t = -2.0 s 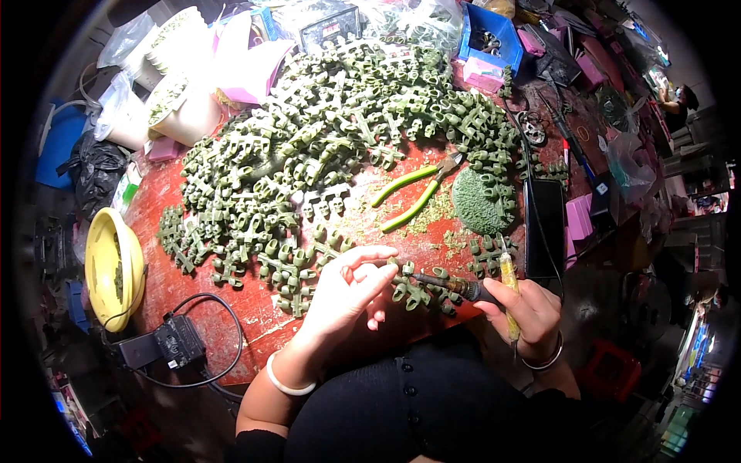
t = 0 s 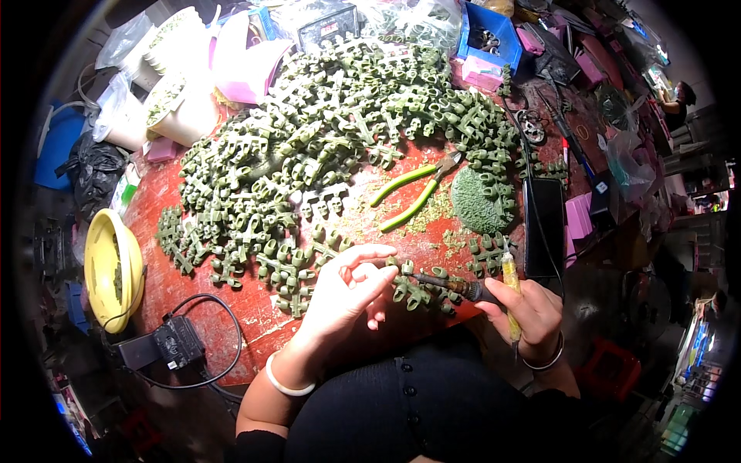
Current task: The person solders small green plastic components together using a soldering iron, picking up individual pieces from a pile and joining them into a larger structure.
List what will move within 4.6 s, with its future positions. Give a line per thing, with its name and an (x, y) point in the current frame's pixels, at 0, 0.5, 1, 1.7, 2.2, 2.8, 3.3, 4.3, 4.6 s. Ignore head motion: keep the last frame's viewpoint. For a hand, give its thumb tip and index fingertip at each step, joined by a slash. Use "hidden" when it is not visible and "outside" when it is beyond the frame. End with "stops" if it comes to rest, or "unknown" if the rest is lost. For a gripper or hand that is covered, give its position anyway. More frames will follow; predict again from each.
black soldering iron: (475, 291) (475, 290) (476, 290) (502, 284) (577, 159) (554, 154) stops
yellow-handled craft knife: (511, 292) (511, 292) (512, 292) (536, 288) (587, 186) (564, 172) (523, 278) (456, 314) (452, 315)
green plastic branched piece: (410, 286) (410, 286) (411, 285) (407, 281) (409, 270) (417, 268) (418, 276) (413, 277) (412, 275)
left hand: (392, 271)/(392, 253) (392, 271)/(391, 253) (391, 269)/(392, 252) (384, 264)/(385, 249) (381, 264)/(382, 238) (395, 273)/(394, 232) (394, 278)/(397, 254) (395, 277)/(396, 273) (394, 276)/(394, 273)

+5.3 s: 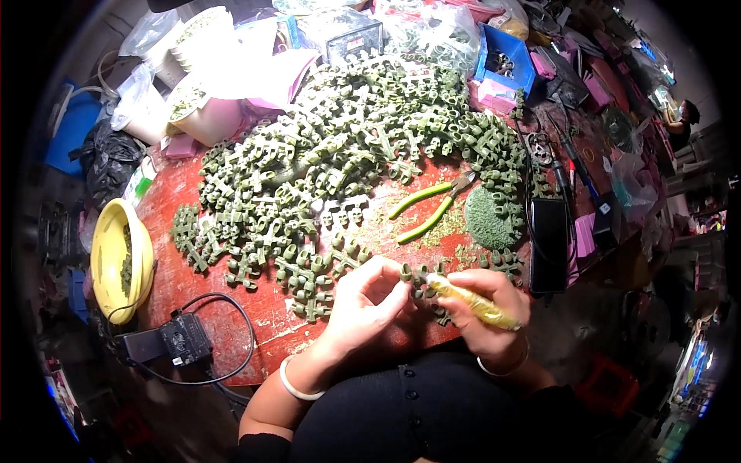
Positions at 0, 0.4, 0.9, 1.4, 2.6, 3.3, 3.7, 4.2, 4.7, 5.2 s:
yellow-handled craft knife: (475, 302) (486, 265) (477, 260) (475, 264) (478, 317) (462, 319) (453, 334) (446, 330) (476, 295) (467, 306)
green plastic branched piece: (421, 285) (431, 292) (434, 292) (429, 292) (425, 283) (417, 277) stops
left hand: (409, 286)/(407, 281) (411, 292)/(414, 281) (415, 295)/(423, 281) (419, 297)/(425, 283) (413, 289)/(407, 268) (410, 288)/(405, 276) (406, 286)/(402, 274) (401, 283)/(397, 272) (408, 286)/(401, 270) (408, 286)/(403, 275)
right hand: (444, 300)/(451, 278) (457, 270)/(456, 264) (448, 271)/(449, 260) (445, 282)/(448, 272) (449, 312)/(453, 287) (435, 311)/(442, 293) (423, 324)/(429, 305) (416, 322)/(429, 300) (438, 298)/(443, 279) (425, 305)/(438, 284)

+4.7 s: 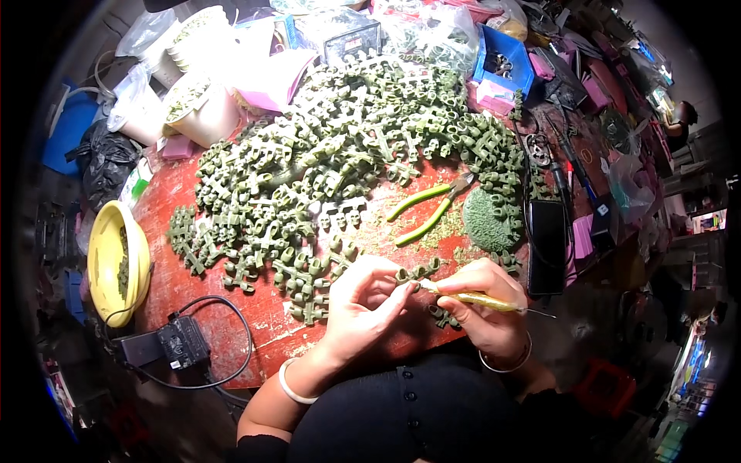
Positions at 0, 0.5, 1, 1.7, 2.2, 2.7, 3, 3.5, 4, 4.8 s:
yellow-handled craft knife: (477, 299) (469, 310) (456, 334) (450, 333) (444, 335) (466, 317) (482, 307) (477, 301) (469, 309) (471, 306)
right hand: (439, 301)/(445, 282) (426, 308)/(440, 288) (409, 335)/(443, 300) (407, 332)/(442, 299) (407, 332)/(424, 309) (425, 315)/(437, 288) (437, 316)/(445, 290) (439, 307)/(442, 289) (430, 315)/(433, 287) (438, 319)/(438, 286)

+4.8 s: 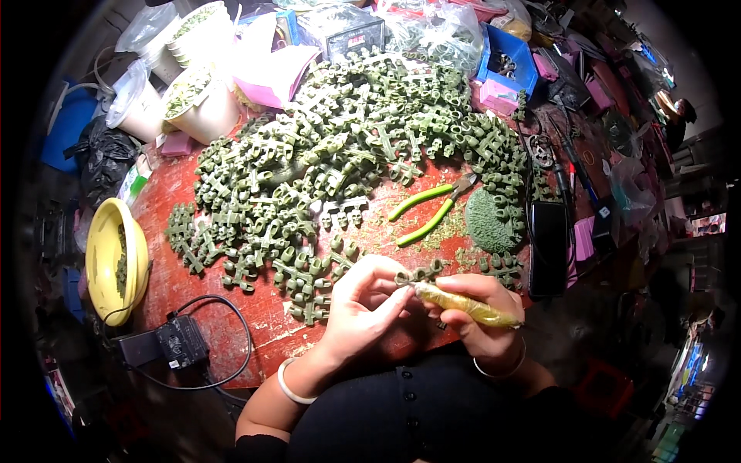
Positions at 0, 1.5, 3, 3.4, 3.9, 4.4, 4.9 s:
yellow-handled craft knife: (471, 308) (473, 305) (467, 283) (454, 289) (479, 309) (478, 306) (475, 304)
green plastic branched piece: (419, 277) (418, 280) (415, 278) (395, 284) (391, 288) stops
left hand: (407, 290)/(402, 277) (411, 290)/(404, 280) (399, 285)/(392, 271) (407, 294)/(406, 277) (407, 298)/(410, 269) (407, 303)/(411, 271) (403, 309)/(404, 277)
right hand: (438, 321)/(439, 288) (439, 307)/(440, 289) (444, 282)/(445, 263) (432, 289)/(433, 271) (446, 313)/(449, 290) (442, 311)/(447, 292) (438, 309)/(444, 291)

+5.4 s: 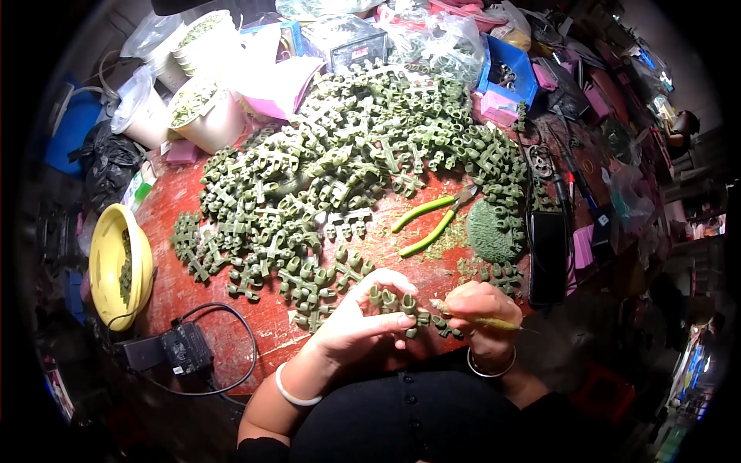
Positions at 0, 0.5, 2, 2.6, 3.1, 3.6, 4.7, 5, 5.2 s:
yellow-handled craft knife: (479, 318) (478, 324) (443, 293) (501, 303) (484, 314) (519, 331) (522, 421) (521, 435) (516, 446)
green plastic branched piece: (396, 306) (397, 304) (403, 315) (406, 309) (402, 304) (401, 296) stops
left hand: (406, 322)/(407, 289) (409, 318)/(412, 285) (426, 328)/(424, 309) (423, 321)/(429, 298) (419, 317)/(424, 293) (416, 309)/(421, 284) (396, 306)/(412, 272) (406, 312)/(416, 270) (409, 314)/(419, 269)
right hand: (442, 323)/(449, 304) (441, 325)/(448, 307) (420, 314)/(425, 306) (453, 311)/(454, 297) (445, 321)/(450, 303) (483, 350)/(478, 340) outside (553, 462)/(549, 460) (546, 458)/(533, 454)

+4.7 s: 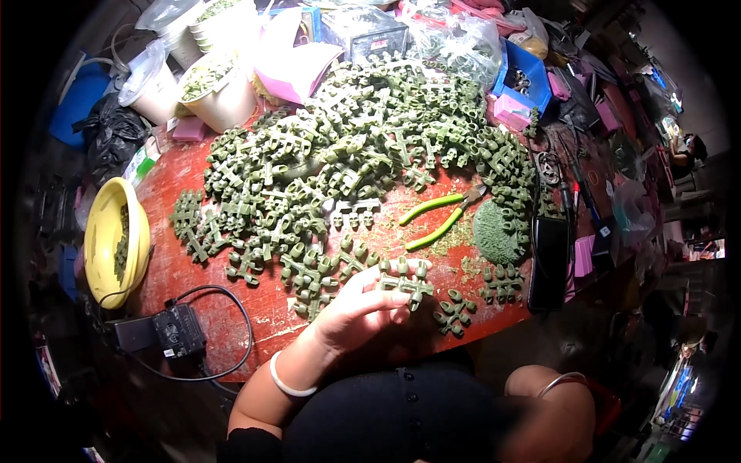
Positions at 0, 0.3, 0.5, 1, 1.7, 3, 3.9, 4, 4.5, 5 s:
yellow-handled craft knife: (516, 423) (514, 438) (507, 448) (528, 322) (487, 323) (483, 323) (477, 326) (476, 326) (473, 326) (465, 331)
green plastic branched piece: (404, 282) (406, 284) (407, 285) (403, 284) (411, 289) (402, 287) (399, 292) (401, 294) (402, 309) (401, 311)
left hand: (401, 299)/(417, 267) (410, 306)/(421, 265) (413, 308)/(425, 265) (412, 307)/(421, 265) (418, 307)/(421, 299) (418, 303)/(424, 272) (403, 277)/(410, 262) (403, 277)/(410, 264) (400, 278)/(407, 282) (402, 280)/(407, 285)
right hand: outside outside (537, 462)/(523, 457) (562, 318)/(500, 307) (450, 326)/(455, 304) (456, 319)/(457, 299) (451, 323)/(456, 298) (448, 324)/(453, 299) (443, 322)/(444, 300) (436, 328)/(436, 307)

